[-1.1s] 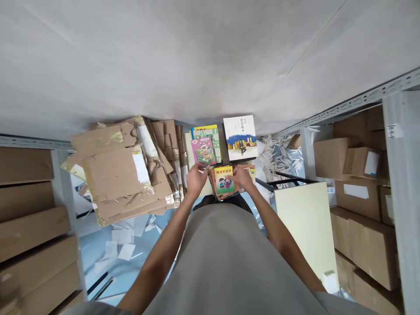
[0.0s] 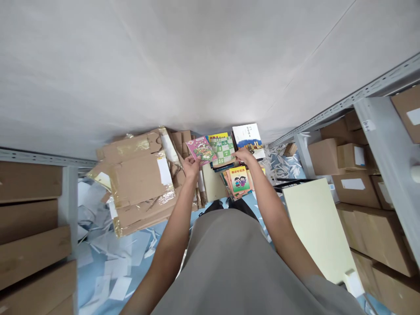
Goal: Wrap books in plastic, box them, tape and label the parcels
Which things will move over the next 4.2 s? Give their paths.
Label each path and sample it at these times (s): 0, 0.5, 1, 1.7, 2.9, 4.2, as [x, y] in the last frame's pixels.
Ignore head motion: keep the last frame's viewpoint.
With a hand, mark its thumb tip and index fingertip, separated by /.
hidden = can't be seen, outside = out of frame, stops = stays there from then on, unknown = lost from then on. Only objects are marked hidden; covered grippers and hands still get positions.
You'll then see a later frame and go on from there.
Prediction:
green and white checkered book: [222, 150] [276, 152] [328, 216] [365, 244] [365, 239] [379, 254]
small pink picture book: [201, 151] [215, 148] stops
left hand: [200, 155]/[197, 155] [230, 151]/[226, 149] [325, 222]/[316, 216] [380, 257]/[363, 248] [380, 254]/[367, 244] [390, 251]/[391, 251]
right hand: [230, 154]/[233, 154] [290, 169]/[285, 165] [345, 240]/[336, 227] [389, 268]/[377, 258] [392, 262]/[379, 252] [410, 278]/[402, 266]

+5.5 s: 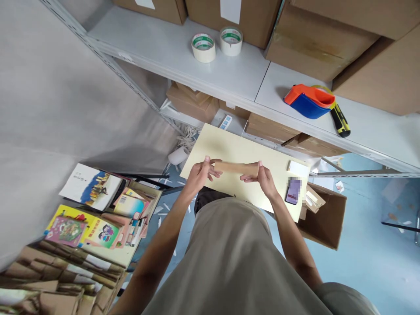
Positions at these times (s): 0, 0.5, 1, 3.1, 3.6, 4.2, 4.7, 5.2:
green and white checkered book: [235, 168] [243, 164] [223, 171] [213, 146] stops
white translucent wrapping sheet: [178, 157] [178, 157] [178, 157] [178, 159] [168, 149] [153, 145] [152, 148] [195, 156]
left hand: [211, 155]/[220, 167] [236, 184]/[248, 178] [214, 171]/[214, 164] unknown
right hand: [259, 161]/[247, 170] [234, 170]/[231, 168] [230, 173]/[232, 174] [188, 162]/[187, 164] [182, 150]/[181, 151] [159, 137]/[166, 132] [154, 130]/[169, 135] [201, 137]/[211, 143]

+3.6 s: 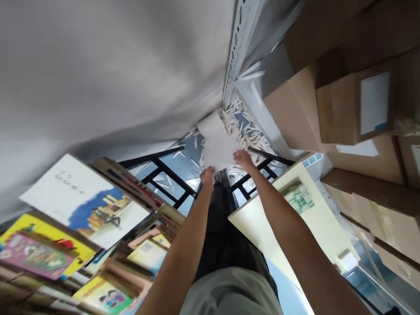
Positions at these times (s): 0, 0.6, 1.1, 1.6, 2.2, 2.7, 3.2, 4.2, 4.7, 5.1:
green and white checkered book: [299, 198] [299, 198] [299, 198] [299, 198] [299, 198] [299, 198] [299, 198] [293, 203] [394, 262] [312, 274]
white translucent wrapping sheet: [219, 149] [233, 186] [285, 286] outside [340, 292] [313, 256] [305, 249] [296, 235] [304, 248] [330, 268]
left hand: [215, 167]/[216, 169] [221, 202]/[201, 184] [254, 253]/[244, 224] [300, 273]/[290, 254] [306, 262]/[295, 249] [301, 262]/[291, 252] [277, 231]/[283, 214] [304, 197]/[297, 187] [386, 263]/[375, 248] [325, 271]/[306, 251]
right hand: [235, 159]/[231, 156] [250, 175]/[252, 157] [330, 279]/[306, 240] outside/[370, 299] [369, 299]/[362, 293] [331, 258]/[328, 256] [327, 255]/[326, 247] [275, 219]/[272, 228] [294, 230]/[285, 228] [322, 280]/[308, 266]

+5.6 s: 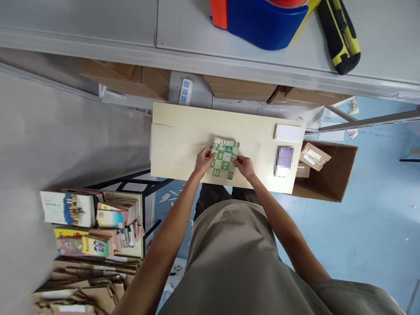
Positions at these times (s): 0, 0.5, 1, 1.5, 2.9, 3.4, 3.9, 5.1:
green and white checkered book: [224, 158] [226, 158] [225, 157] [225, 153] [218, 158] [204, 153] [205, 153] [207, 153]
white translucent wrapping sheet: [207, 154] [206, 154] [205, 153] [219, 154] [216, 158] [201, 153] [203, 153] [205, 154]
yellow and black utility knife: [338, 33] [338, 33] [338, 33] [338, 33] [338, 33] [338, 33] [338, 33] [355, 13]
left hand: [217, 153]/[214, 148] [219, 154]/[217, 148] [218, 154]/[217, 148] [221, 156]/[223, 157] [219, 174]/[217, 167] [204, 164]/[205, 172] [188, 162]/[193, 150] [247, 83]/[250, 90]
right hand: [232, 159]/[231, 160] [254, 164]/[257, 164] [243, 165]/[244, 170] [228, 163]/[227, 163] [228, 145]/[221, 142] [201, 142]/[201, 137] [210, 161]/[207, 150] [351, 28]/[360, 7]

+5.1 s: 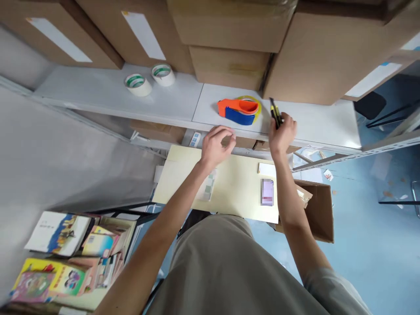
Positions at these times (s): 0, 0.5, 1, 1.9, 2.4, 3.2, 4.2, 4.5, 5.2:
yellow and black utility knife: [276, 115] [220, 179] [197, 178] [195, 176] [187, 201] [224, 170] [280, 122] stops
left hand: [231, 137]/[232, 140] [193, 185]/[193, 179] [188, 185]/[196, 175] [187, 177]/[197, 172] [187, 179]/[197, 172] [200, 178]/[207, 168] [206, 176]/[206, 168] [196, 188]/[196, 182] [198, 185]/[200, 183]
right hand: [275, 120]/[278, 113] [218, 182]/[221, 175] [195, 182]/[200, 176] [194, 180]/[197, 174] [188, 206]/[188, 202] [220, 176]/[226, 169] [264, 142]/[263, 135] [218, 186]/[219, 183] [197, 181]/[203, 184]

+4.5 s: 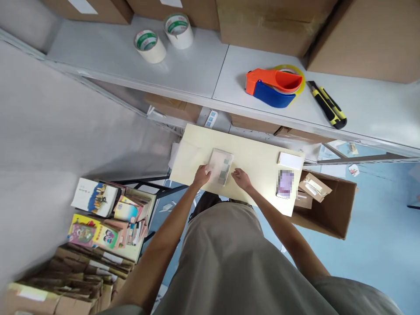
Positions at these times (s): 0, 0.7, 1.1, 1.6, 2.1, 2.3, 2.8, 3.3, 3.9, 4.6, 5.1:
green and white checkered book: [220, 166] [218, 168] [221, 165] [221, 159] [226, 167] [224, 164] [219, 165] [220, 164] [219, 166] [205, 163] [198, 150]
white translucent wrapping sheet: [220, 166] [216, 168] [215, 165] [219, 159] [224, 167] [222, 165] [216, 165] [217, 164] [216, 166] [200, 163] [195, 149]
left hand: [210, 172]/[210, 165] [213, 169]/[214, 167] [197, 170]/[213, 163] [218, 166]/[218, 161] [225, 179]/[228, 164] [218, 171]/[221, 160] [197, 167]/[206, 160] [198, 159]/[199, 149] [201, 165]/[202, 155] [191, 165]/[197, 159] [193, 150]/[189, 141]
right hand: [233, 172]/[234, 169] [212, 166]/[218, 169] [218, 172]/[220, 167] [223, 164]/[233, 155] [224, 161]/[225, 171] [230, 160]/[232, 170] [232, 162]/[225, 161] [233, 160]/[227, 162] [231, 162]/[227, 166] [214, 166]/[224, 154] [194, 151]/[199, 150]

